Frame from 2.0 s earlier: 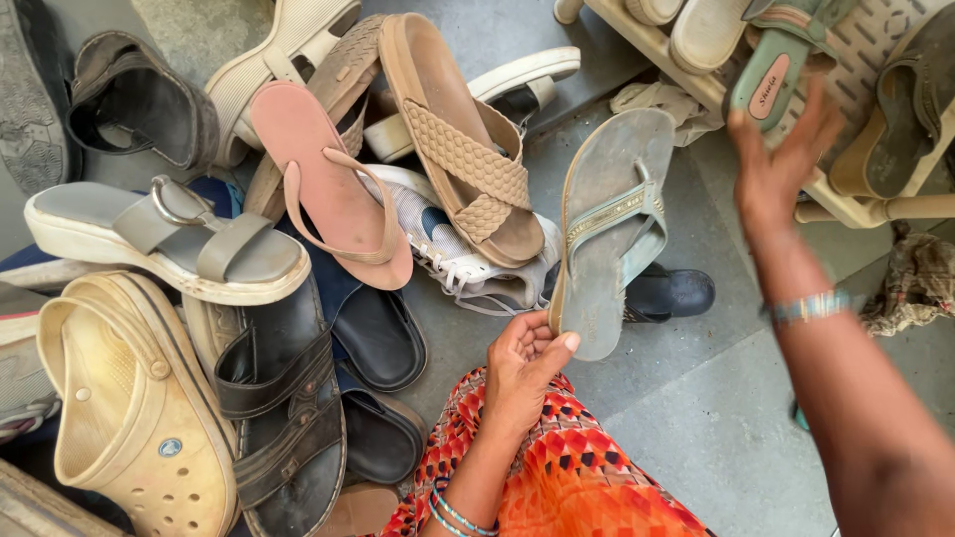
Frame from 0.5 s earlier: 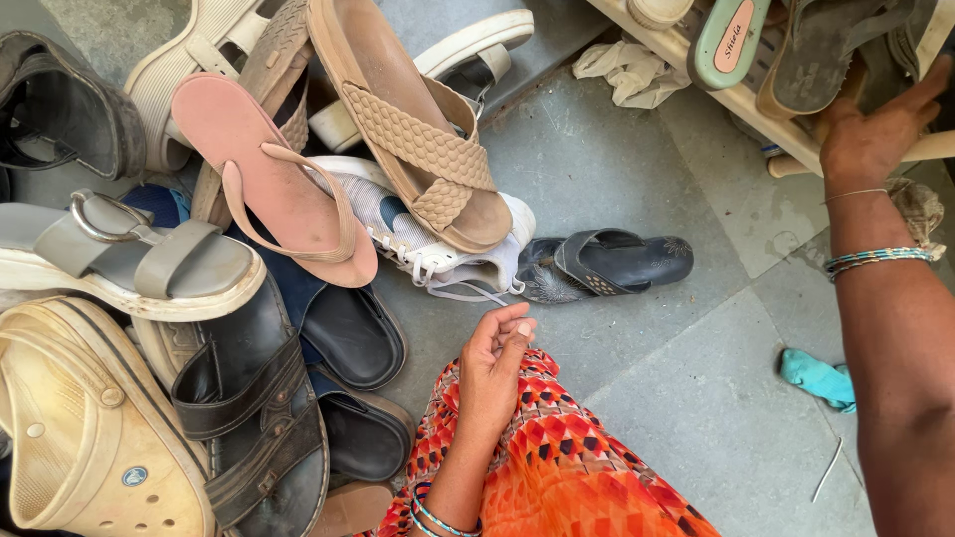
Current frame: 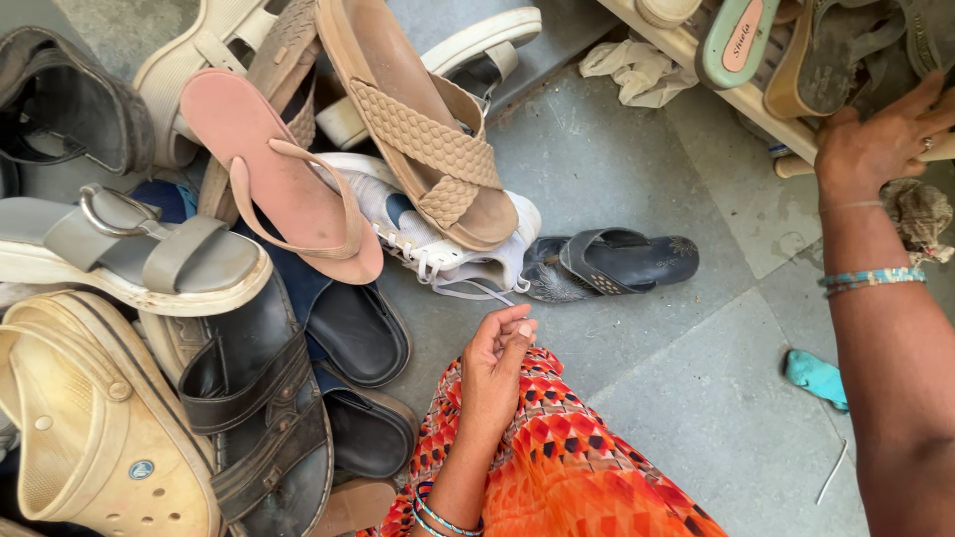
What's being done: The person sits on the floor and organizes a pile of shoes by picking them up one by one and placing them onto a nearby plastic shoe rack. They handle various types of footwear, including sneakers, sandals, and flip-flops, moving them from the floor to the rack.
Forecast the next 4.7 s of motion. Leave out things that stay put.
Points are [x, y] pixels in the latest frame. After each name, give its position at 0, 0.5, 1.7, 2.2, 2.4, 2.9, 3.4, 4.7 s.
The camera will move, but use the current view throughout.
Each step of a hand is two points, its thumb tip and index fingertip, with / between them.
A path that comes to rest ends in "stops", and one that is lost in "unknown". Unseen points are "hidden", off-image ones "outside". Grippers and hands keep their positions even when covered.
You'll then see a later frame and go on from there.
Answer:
grey-green thong sandal: [918, 45] [897, 77] hidden hidden hidden hidden [882, 65] hidden
black flip-flop: [612, 264] [612, 264] [595, 278] [601, 287] [582, 265] [569, 257] stops
tan woven cross-strap sandal: [418, 119] [418, 119] [418, 119] [418, 119] [418, 119] [408, 151] [685, 117] [896, 78]
left hand: [529, 327]/[528, 310] [510, 329]/[512, 314] [399, 389]/[395, 373] [414, 383]/[409, 364] [420, 371]/[414, 352] [430, 361]/[426, 338] [437, 353]/[436, 332] [439, 354]/[437, 334]
right hand: [848, 122]/[935, 70] [790, 101]/[799, 45] [615, 280]/[636, 231] [614, 309]/[630, 307] [611, 272]/[633, 245] [475, 217]/[455, 172] [680, 220]/[693, 187] [841, 93]/[872, 39]

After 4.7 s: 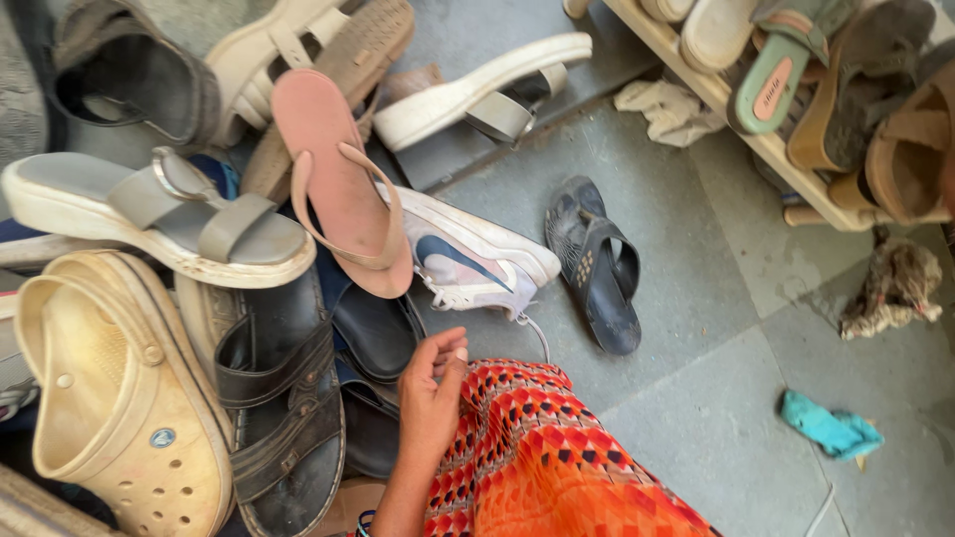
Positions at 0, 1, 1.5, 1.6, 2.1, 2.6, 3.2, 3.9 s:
tan woven cross-strap sandal: [913, 149] hidden hidden hidden hidden hidden [697, 157] [697, 157]
tan woven cross-strap sandal: [351, 63] [351, 63] [351, 63] [351, 63] [296, 124] [486, 140] [524, 232] [565, 242]
pink flip-flop: [342, 182] [342, 182] [342, 182] [342, 182] [321, 194] [381, 311] stops
left hand: [461, 352]/[460, 333] [442, 361]/[442, 343] [417, 368]/[415, 349] [411, 368]/[405, 344] [371, 308]/[329, 260] [407, 384]/[391, 359] [449, 357]/[442, 329] [452, 352]/[449, 329]
right hand: [861, 156]/[894, 111] [640, 2]/outside [518, 139]/[513, 117] [455, 170]/[444, 139] [338, 132]/[322, 88] [494, 200]/[517, 158] [563, 241]/[539, 192] [583, 295]/[586, 302]

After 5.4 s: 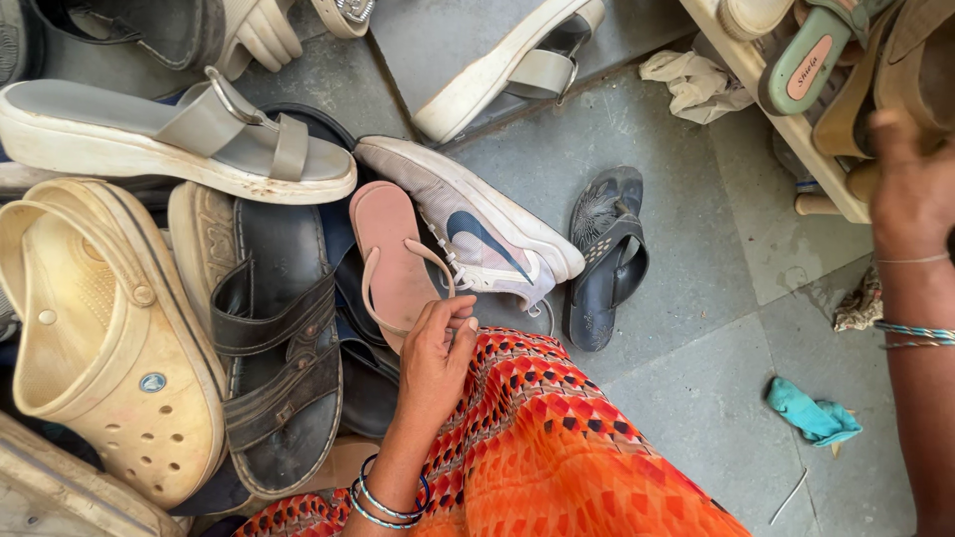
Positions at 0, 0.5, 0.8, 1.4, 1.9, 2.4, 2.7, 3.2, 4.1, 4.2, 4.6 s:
tan woven cross-strap sandal: [928, 127] [866, 122] [885, 128] [929, 144] outside stops
pink flip-flop: [395, 261] [404, 261] [400, 275] [386, 286] [459, 292] [589, 214] [831, 84] [882, 16] [874, 15] [867, 16] [845, 32]
left hand: [470, 323]/[470, 301] [457, 327]/[456, 304] [417, 339]/[415, 317] [449, 361]/[421, 363] [485, 380]/[450, 386] [596, 316]/[590, 288] [544, 323]/[539, 278] [511, 324]/[509, 294] [498, 325]/[497, 297] [497, 327]/[495, 298] [465, 347]/[456, 321]
right hand: [895, 116]/[929, 93] [849, 119]/[879, 83] [735, 209]/[777, 167] [483, 315]/[484, 251] [522, 297]/[514, 243] [569, 324]/[563, 289] [778, 163]/[787, 143] [854, 60]/[880, 49] [847, 65]/[860, 29] [843, 66]/[862, 31] [635, 230]/[653, 196]

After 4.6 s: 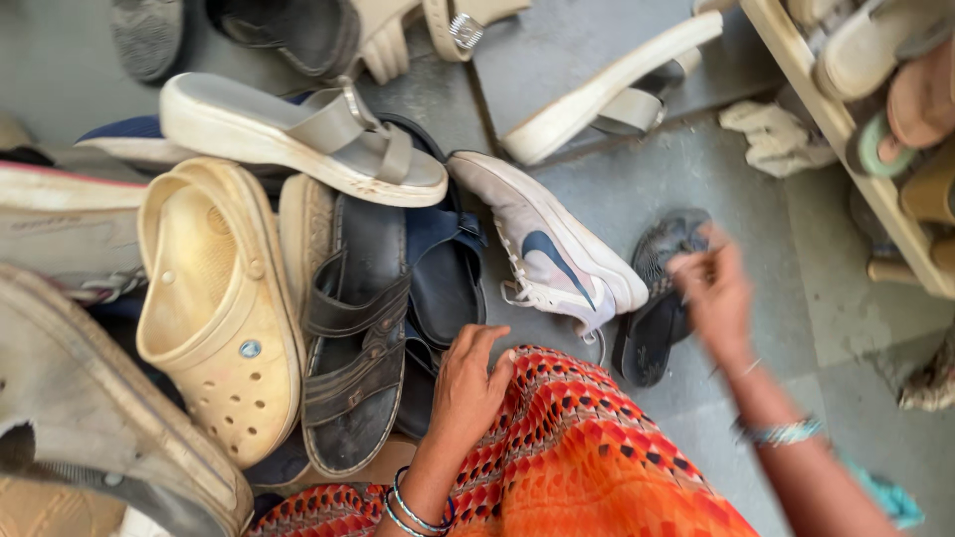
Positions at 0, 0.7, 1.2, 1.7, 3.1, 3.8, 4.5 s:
white Nike sneaker: [549, 246] [545, 230] [550, 233] [554, 258] [580, 296] [555, 286] [548, 286]
black leather strap sandal: [357, 331] [357, 331] [359, 281] [496, 287] stops
yellow Crocs clog: [219, 310] [219, 310] [219, 310] [219, 310] [395, 307] [313, 303] [313, 303]
grey Crocs clog: [104, 410] [104, 410] [104, 410] [104, 410] [104, 410] [104, 410] [136, 402]
left hand: [509, 352]/[503, 327] [459, 384]/[445, 350] [338, 363]/[320, 332] [453, 400]/[447, 395] [429, 371]/[433, 360] [446, 370]/[434, 337] [164, 435]/[100, 438]
right hand: [686, 262]/[708, 231] [630, 242]/[634, 231] [643, 244]/[653, 234] [616, 263]/[630, 243] [624, 271]/[617, 250] [613, 275]/[601, 257] [598, 280]/[588, 263]

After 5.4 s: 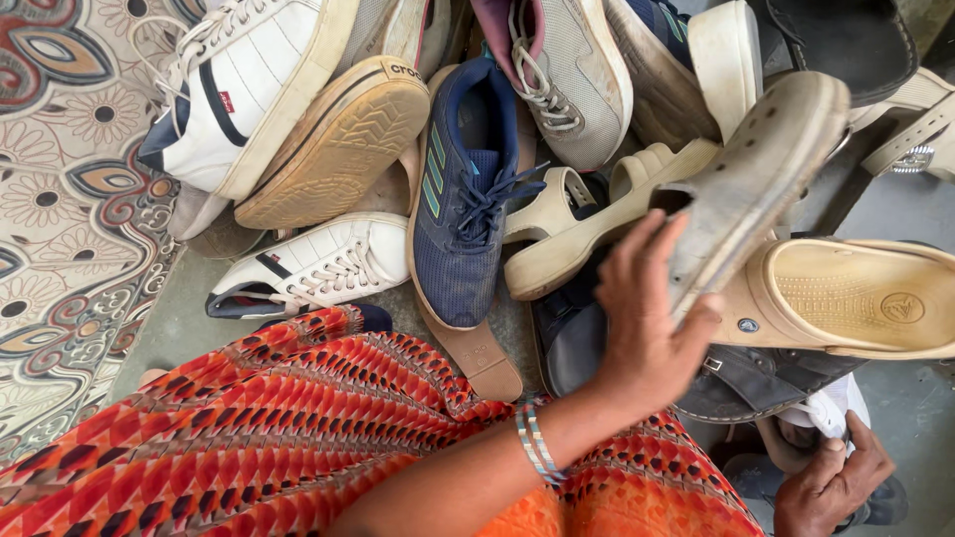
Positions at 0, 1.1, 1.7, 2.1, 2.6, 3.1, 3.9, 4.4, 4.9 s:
grey Crocs clog: [739, 194] [717, 221] stops
navy Adidas sneaker: [463, 191] [472, 193] [612, 204] [603, 224] [615, 214] [535, 199] [466, 188] stops
tan slide with gold chain: hidden hidden [505, 121] [505, 121] [505, 121] [505, 121] [463, 100] [495, 121] [607, 178]
left hand: [713, 297]/[668, 222] [478, 200]/[420, 167] [604, 243]/[577, 170] [551, 210]/[556, 186] [574, 239]/[579, 212] [488, 182]/[500, 180] [452, 128]/[443, 140] [511, 120]/[489, 145] [715, 400]/[700, 389]

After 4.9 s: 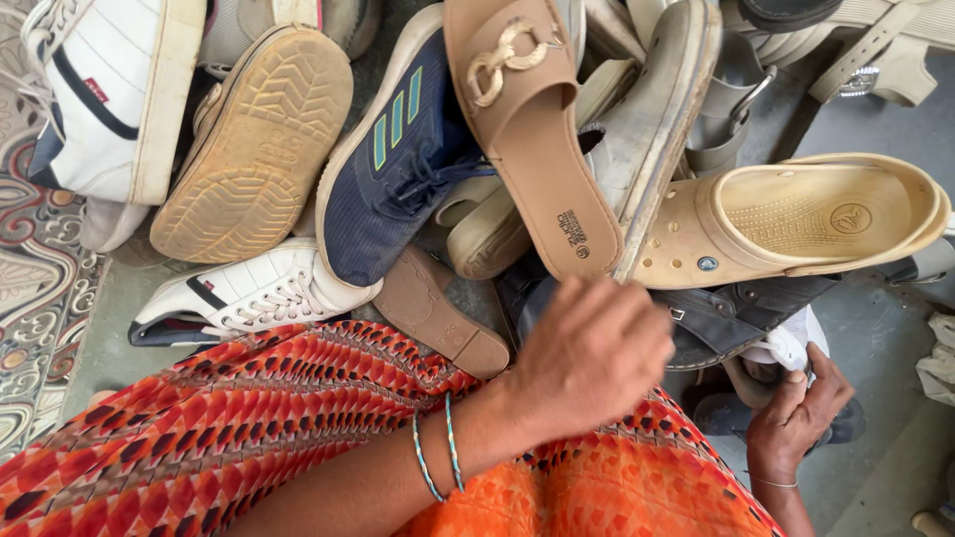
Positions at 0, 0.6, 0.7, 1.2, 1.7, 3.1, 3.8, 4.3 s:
white Nike sneaker: [779, 351] [802, 350] [807, 352] [838, 355] [898, 352] outside outside outside
tan slide with gold chain: [440, 313] [427, 293] [426, 291] [647, 415] [765, 246] [721, 126] [770, 45] [770, 45]
left hand: [668, 350]/[653, 341] [485, 368]/[500, 353] [473, 364]/[514, 339] [604, 474]/[665, 368] [698, 292]/[643, 184] [718, 228]/[732, 200] [713, 256]/[751, 191] [837, 366]/[862, 306]
right hand: [798, 370]/[807, 353] [799, 375]/[813, 352] [801, 376]/[814, 353] [800, 380]/[813, 358] [797, 381]/[811, 355] outside [844, 362]/[856, 341] [752, 322]/[756, 300]

